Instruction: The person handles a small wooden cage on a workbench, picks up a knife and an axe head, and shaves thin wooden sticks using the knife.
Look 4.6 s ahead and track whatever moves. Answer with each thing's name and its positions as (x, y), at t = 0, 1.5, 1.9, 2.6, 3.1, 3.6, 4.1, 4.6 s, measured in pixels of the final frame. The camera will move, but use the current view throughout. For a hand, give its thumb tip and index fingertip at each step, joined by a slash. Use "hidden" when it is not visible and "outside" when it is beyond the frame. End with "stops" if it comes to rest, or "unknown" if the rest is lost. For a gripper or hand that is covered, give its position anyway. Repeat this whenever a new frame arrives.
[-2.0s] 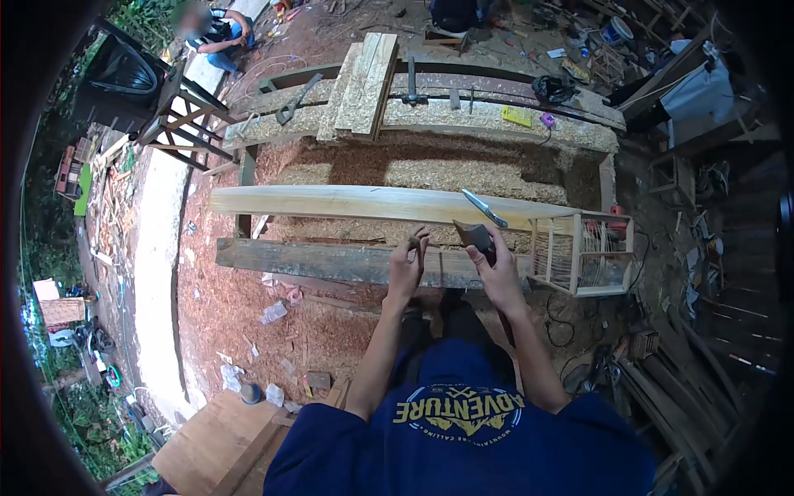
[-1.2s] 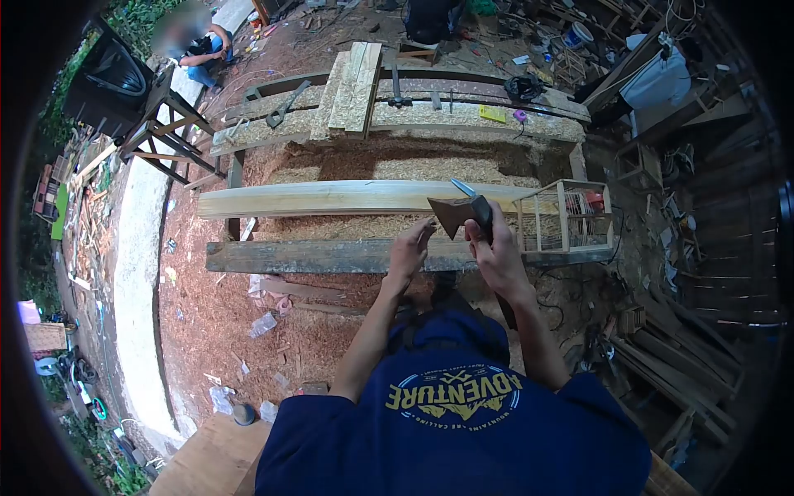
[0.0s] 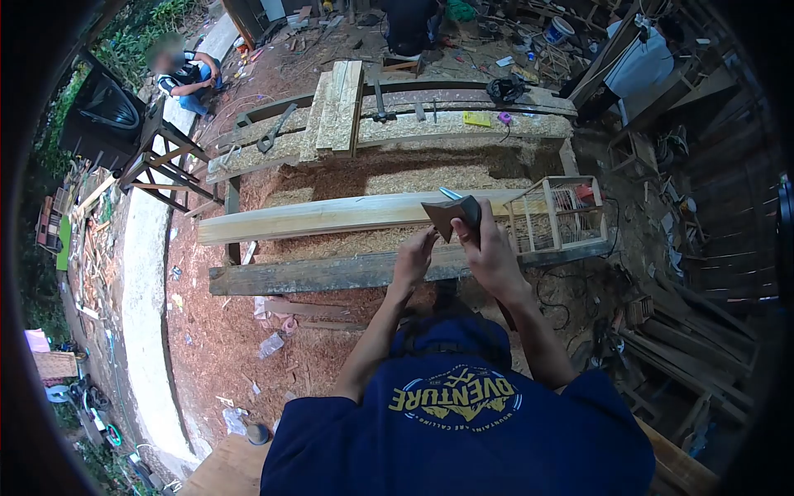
axe with dark handle: (459, 217) (437, 226) (449, 227) (436, 234) (429, 230) (425, 234) (432, 226) (418, 230)
thin wooden stick: (433, 233) (418, 239) (426, 241) (423, 245) (416, 243) (417, 242) (419, 240) (413, 246)
left hand: (435, 237)/(436, 228) (418, 242)/(419, 233) (425, 249)/(427, 240) (422, 251)/(425, 242) (415, 247)/(418, 238) stops
right hand: (456, 222)/(469, 203) (429, 233)/(444, 213) (442, 235)/(459, 222) (430, 245)/(448, 229) (422, 241)/(443, 222) (427, 245)/(440, 230) (428, 236)/(445, 220) (415, 239)/(430, 221)

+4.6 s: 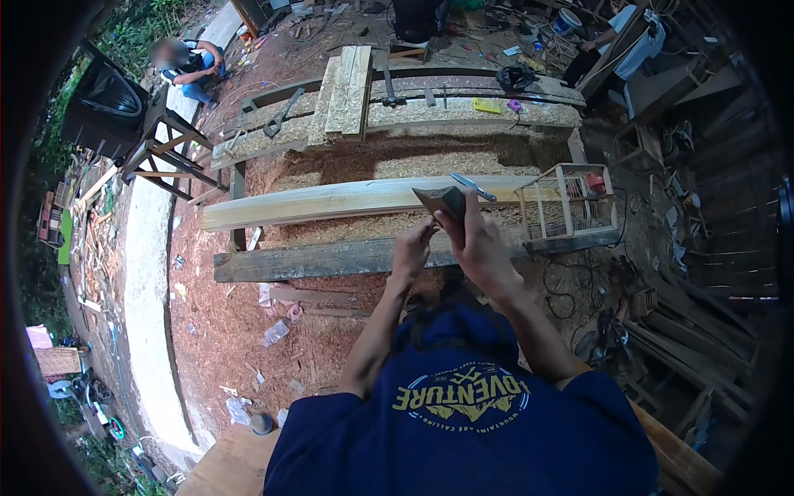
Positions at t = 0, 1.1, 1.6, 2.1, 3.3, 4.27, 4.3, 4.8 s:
axe with dark handle: (447, 206) (448, 195) (446, 197) (446, 193) (431, 223) (424, 225) (423, 225) (418, 227)
thin wooden stick: (432, 227) (427, 219) (425, 220) (418, 221) (417, 228) (407, 221) (407, 221) (400, 223)
left hand: (434, 229)/(435, 222) (426, 226)/(428, 216) (426, 227)/(427, 214) (407, 227)/(403, 216) (425, 239)/(422, 226) (412, 235)/(411, 225) (411, 235)/(410, 224) (404, 232)/(403, 224)
right hand: (444, 215)/(459, 197) (444, 201)/(459, 186) (439, 206)/(455, 191) (438, 202)/(452, 186) (429, 225)/(435, 207) (428, 247)/(433, 232) (427, 246)/(432, 232) (420, 245)/(423, 234)

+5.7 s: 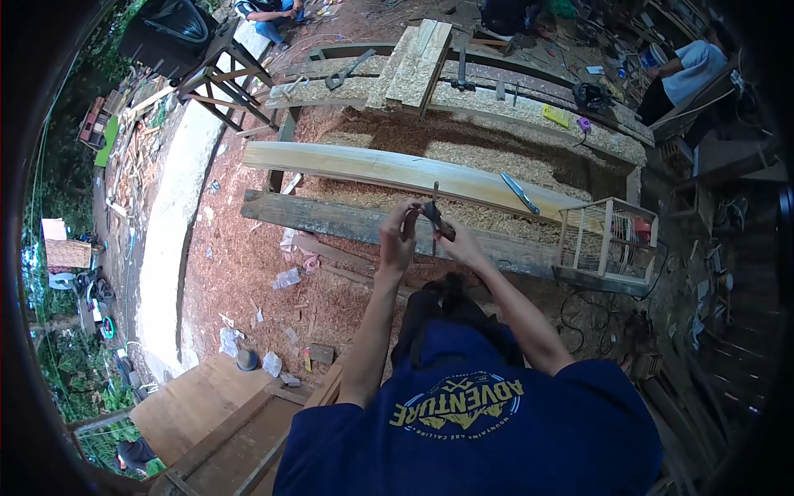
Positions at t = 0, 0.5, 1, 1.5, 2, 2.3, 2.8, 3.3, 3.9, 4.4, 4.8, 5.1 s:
axe with dark handle: (435, 218) (451, 234) (452, 233) (447, 232) (445, 226) (454, 241) (454, 244) (456, 241) (446, 239) (445, 239) (448, 236) (453, 245)
thin wooden stick: (433, 198) (442, 228) (444, 226) (445, 223) (443, 209) (441, 224) (427, 222) (432, 223) (433, 233) (433, 222) (441, 207) (435, 210)
left hand: (418, 214)/(419, 200) (434, 235)/(434, 215) (437, 235)/(438, 216) (438, 235)/(437, 220) (428, 225)/(431, 217) (436, 228)/(437, 221) (425, 227)/(427, 222) (428, 228)/(430, 219) (436, 228)/(440, 218) (437, 218)/(439, 208) (440, 208)/(443, 206) (432, 210)/(435, 206)
right hand: (438, 233)/(441, 228) (450, 243)/(455, 240) (449, 246)/(454, 240) (449, 245)/(451, 243) (446, 240)/(452, 235) (456, 251)/(463, 248) (459, 257)/(462, 253) (459, 259)/(462, 253) (440, 244)/(443, 236) (444, 246)/(450, 237) (448, 244)/(453, 239) (453, 254)/(458, 241)

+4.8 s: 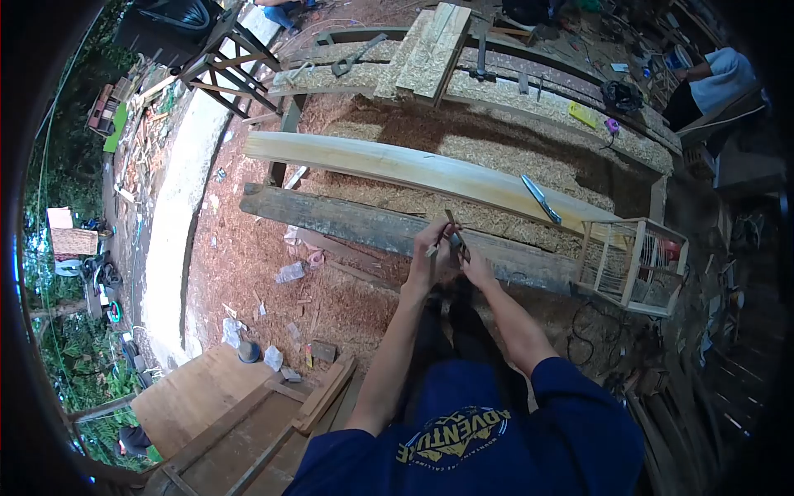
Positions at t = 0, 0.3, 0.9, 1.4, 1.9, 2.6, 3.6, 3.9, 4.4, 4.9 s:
axe with dark handle: (459, 246) (464, 256) (488, 257) (496, 261) stops
thin wooden stick: (452, 223) (444, 227) (435, 255) (422, 237) (420, 216) (318, 147) (397, 178) (422, 176) (432, 202) (441, 202)
thin wooden stick: hidden hidden (421, 286) (390, 270) (335, 249) (318, 148) (365, 194) (386, 188) (398, 207) (439, 201)
left hand: (451, 225)/(455, 222) (441, 227)/(444, 222) (434, 239)/(440, 234) (419, 235)/(428, 238) (317, 242)/(307, 224) (332, 236)/(348, 230) (322, 208)/(335, 211) (355, 209)/(361, 207) (385, 202)/(390, 206) (376, 251)/(381, 259)
right hand: (459, 255)/(464, 250) (464, 267)/(470, 252) (498, 280)/(495, 259) (461, 272)/(465, 252) (438, 266)/(446, 254) (343, 244)/(354, 231) (397, 218)/(397, 214) (423, 212)/(426, 209) (433, 217)/(436, 215) (392, 234)/(391, 234)

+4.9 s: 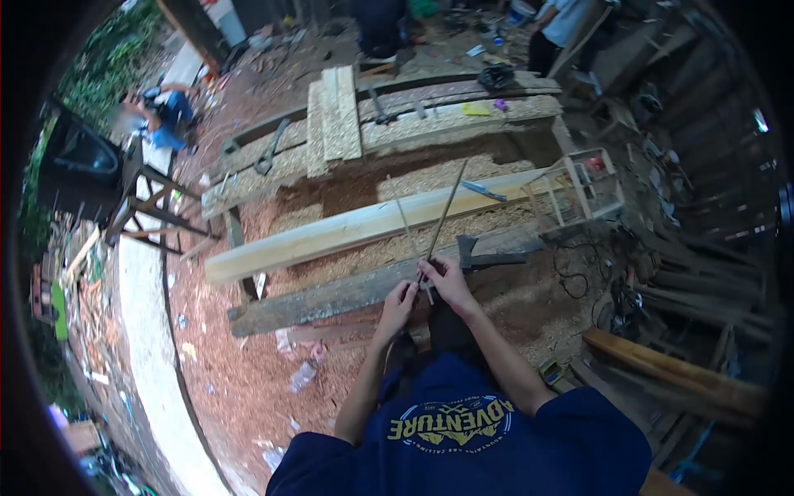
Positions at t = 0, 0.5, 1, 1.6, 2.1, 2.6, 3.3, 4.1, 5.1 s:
knife with shiny blade: (484, 191) (484, 191) (484, 191) (481, 190) (537, 190) (606, 265) (633, 258) (640, 201) (644, 219)
thin wooden stick: (443, 221) (512, 208) (523, 177) (474, 195) (523, 172) (614, 216) (653, 214) (643, 208) (646, 211)
left hand: (415, 284)/(420, 289) (473, 259)/(474, 264) (512, 213)/(513, 221) (476, 208)/(479, 213) (524, 188)/(528, 194) (598, 271)/(598, 271) (635, 261)/(637, 266) (647, 226)/(646, 235) (647, 225)/(640, 231)
right hand: (422, 263)/(418, 265) (480, 248)/(483, 252) (532, 204)/(530, 206) (490, 201)/(491, 193) (548, 191)/(545, 194) (626, 274)/(615, 266) (650, 266)/(643, 261) (655, 211)/(649, 206) (658, 226)/(655, 223)

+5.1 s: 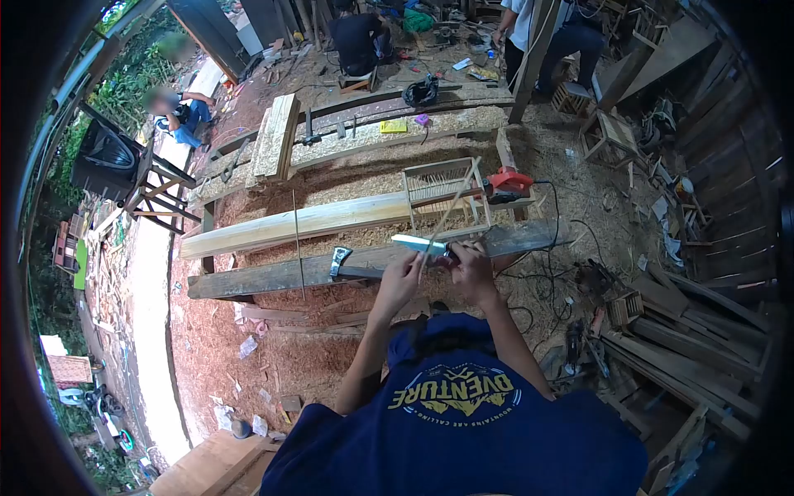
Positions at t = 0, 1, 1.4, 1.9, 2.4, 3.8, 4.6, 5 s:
knife with shiny blade: (427, 247) (348, 260) (274, 264) (256, 288) (262, 322) (259, 304) (270, 306) (263, 331)
thin wooden stick: (434, 236) (309, 315) (273, 298) (254, 319) (255, 351) (260, 306) (250, 333) (247, 331)
left hand: (421, 254)/(422, 262) (301, 323)/(301, 332) (274, 291)/(285, 295) (257, 303)/(267, 301) (256, 336)/(265, 338) (258, 324)/(268, 324) (249, 348)/(257, 352) (246, 346)/(255, 347)
right hand: (439, 257)/(449, 254) (357, 267)/(373, 261) (281, 276)/(300, 275) (263, 303)/(278, 300) (270, 331)/(279, 319) (253, 315)/(265, 315) (265, 311)/(268, 308) (257, 333)/(268, 335)

